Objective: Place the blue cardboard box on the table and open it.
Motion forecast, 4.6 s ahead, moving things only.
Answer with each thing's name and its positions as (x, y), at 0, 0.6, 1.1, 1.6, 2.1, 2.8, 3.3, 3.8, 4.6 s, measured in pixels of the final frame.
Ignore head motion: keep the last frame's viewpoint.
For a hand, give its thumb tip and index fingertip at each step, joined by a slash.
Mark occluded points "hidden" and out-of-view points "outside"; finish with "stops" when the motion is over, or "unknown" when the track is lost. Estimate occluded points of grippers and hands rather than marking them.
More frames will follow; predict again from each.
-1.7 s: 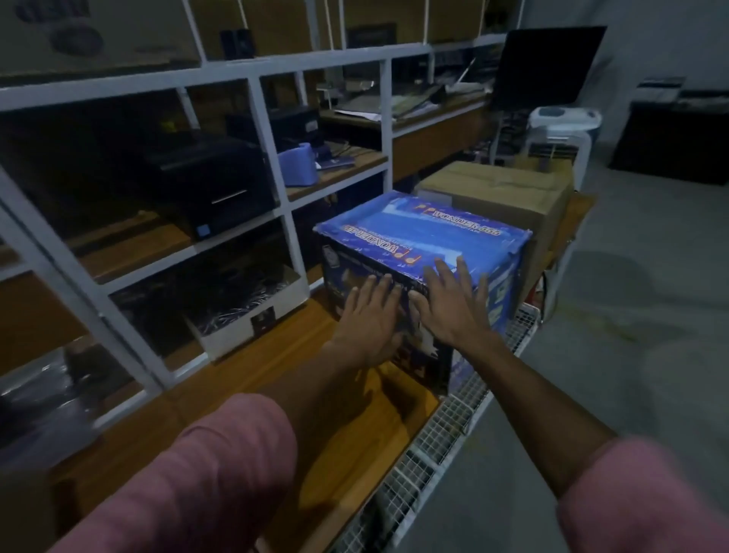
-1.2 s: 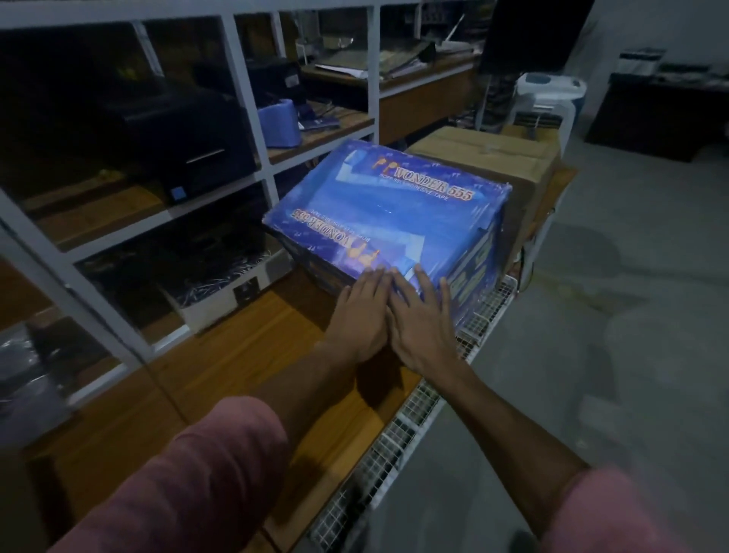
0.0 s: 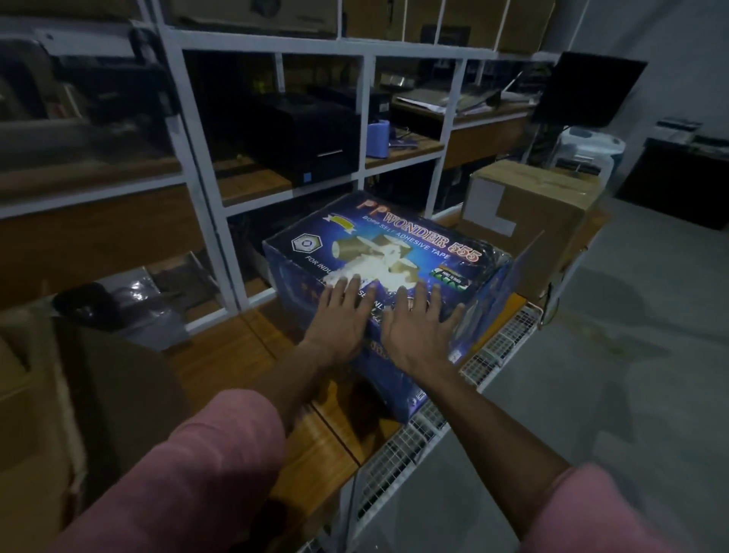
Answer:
blue printed cardboard tape box: (387, 291) (344, 307) (382, 317) (390, 316) (384, 320) (391, 324) (396, 332) (396, 330) (379, 328)
left hand: (365, 330)/(371, 281) (340, 391)/(341, 349) (374, 346)/(362, 318) (393, 314)/(368, 323) (391, 299)/(363, 302) (404, 305)/(371, 307) (417, 313)/(380, 318) (411, 316)/(373, 310) (317, 268)/(280, 250)
right hand: (389, 309)/(404, 289) (407, 398)/(403, 362) (417, 315)/(419, 302) (428, 308)/(419, 297) (466, 271)/(463, 277) (475, 271)/(468, 272) (450, 284)/(448, 279) (375, 307)/(373, 300) (331, 264)/(323, 247)

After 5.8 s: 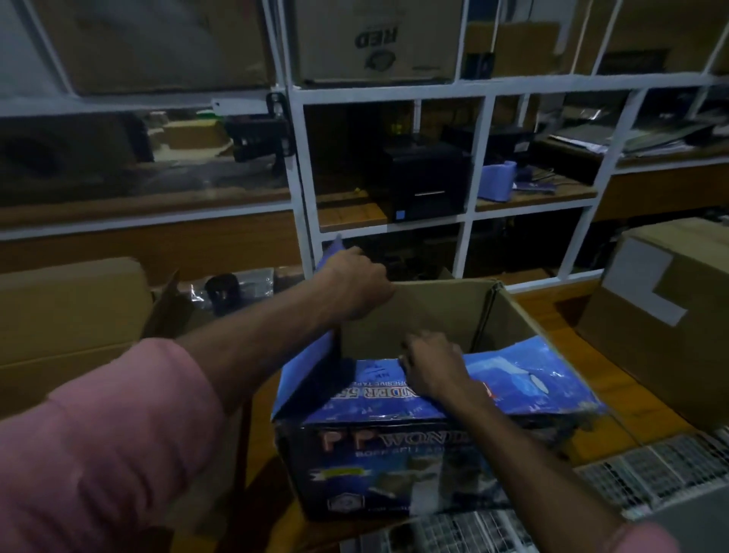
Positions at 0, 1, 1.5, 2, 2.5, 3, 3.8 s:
blue printed cardboard tape box: (427, 399) (416, 387) (415, 405) (404, 403) (405, 394) (412, 398) (406, 368)
left hand: (356, 297)/(366, 286) (301, 333)/(308, 334) (352, 286)/(330, 293) (381, 414)/(363, 413) (369, 424)/(353, 384) (355, 450)/(315, 382) (357, 428)/(325, 352)
right hand: (401, 353)/(407, 349) (388, 327)/(401, 329) (408, 252)/(415, 264) (407, 417)/(413, 401) (431, 423)/(442, 408) (481, 440)/(535, 383) (473, 408)/(501, 349)

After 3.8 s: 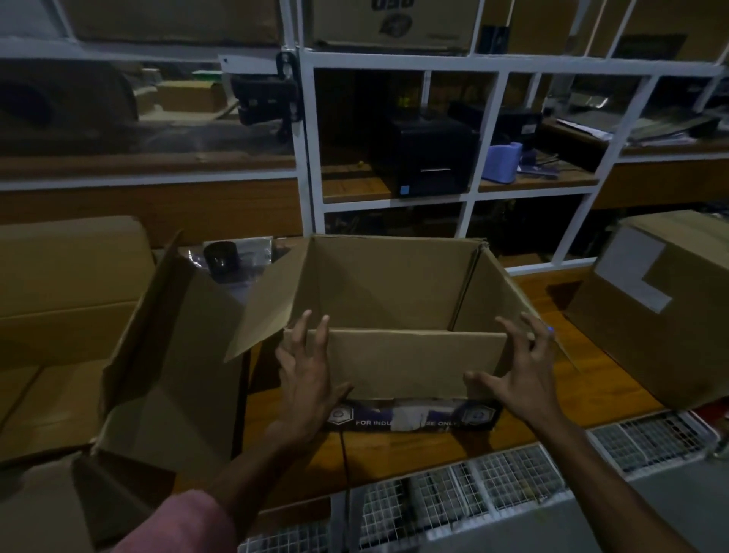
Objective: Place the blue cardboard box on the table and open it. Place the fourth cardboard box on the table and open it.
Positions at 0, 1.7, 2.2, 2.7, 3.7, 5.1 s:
blue printed cardboard tape box: (404, 336) hidden outside outside outside (150, 299)

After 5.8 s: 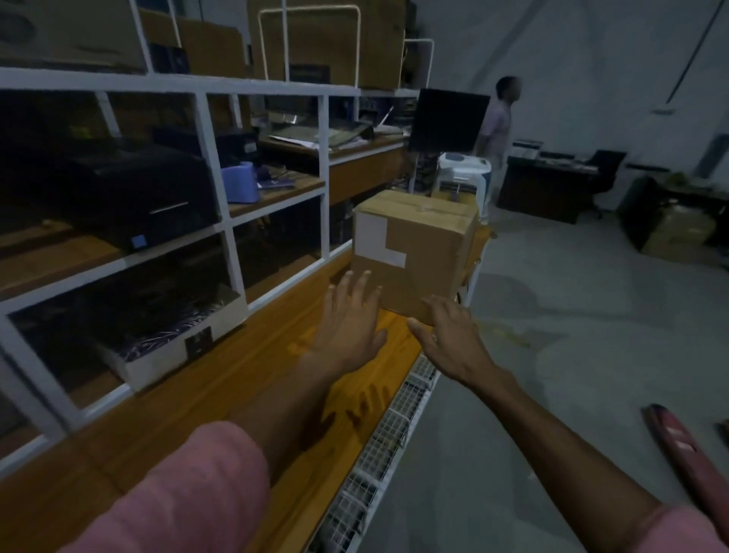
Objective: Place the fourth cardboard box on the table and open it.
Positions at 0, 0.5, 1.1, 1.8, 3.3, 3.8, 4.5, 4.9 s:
brown cardboard box with white label: (413, 251) (413, 251) (433, 249) (403, 248) (303, 359) (295, 367) (215, 476) (202, 499)
left hand: (386, 326)/(378, 282) (356, 328)/(349, 293) (405, 278)/(398, 250) (390, 284)/(381, 268) (238, 365)/(217, 343) (227, 370)/(215, 363) (117, 521)/(75, 510) (172, 478)/(158, 467)
right hand: (410, 317)/(423, 301) (377, 309)/(383, 300) (415, 248)/(422, 228) (388, 280)/(390, 279) (355, 390)/(352, 368) (343, 310)/(353, 302) (271, 404)/(274, 354) (248, 449)/(240, 430)

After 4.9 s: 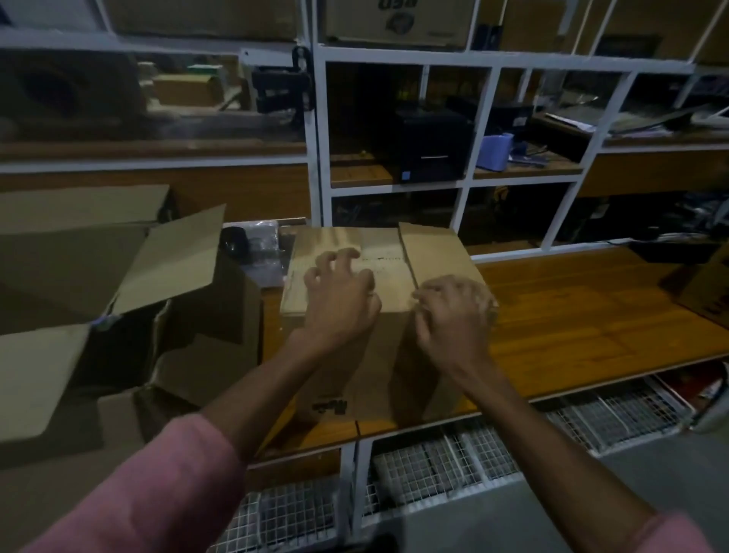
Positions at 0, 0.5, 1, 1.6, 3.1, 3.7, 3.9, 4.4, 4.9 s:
brown cardboard box with white label: (382, 319) (380, 313) (378, 316) (393, 313) (392, 315) (421, 321) (422, 321) (420, 319) (402, 295)
left hand: (376, 295)/(372, 287) (379, 279)/(370, 268) (387, 280)/(376, 268) (400, 201)/(392, 213) (343, 279)/(324, 282) (370, 279)/(359, 307) (362, 280)/(353, 309) (369, 288)/(355, 304) (374, 249)/(366, 210)
right hand: (415, 308)/(416, 297) (434, 286)/(455, 265) (480, 279)/(469, 291) (480, 208)/(477, 204) (428, 321)/(427, 304) (459, 334)/(458, 318) (450, 327)/(456, 323) (442, 293)/(444, 309) (417, 255)/(424, 215)

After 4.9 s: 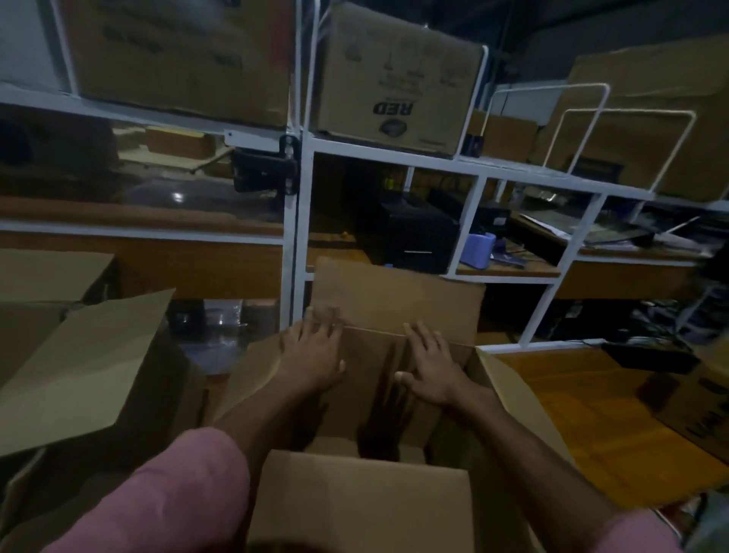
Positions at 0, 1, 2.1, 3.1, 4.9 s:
brown cardboard box with white label: (376, 422) (381, 452) (401, 476) (404, 438) outside
left hand: (347, 359)/(341, 311) (352, 367)/(343, 345) (349, 552)/(309, 458) (357, 473)/(336, 373) unknown
right hand: (396, 373)/(406, 324) (409, 404)/(405, 395) (458, 543)/(510, 474) (463, 477)/(502, 393) outside

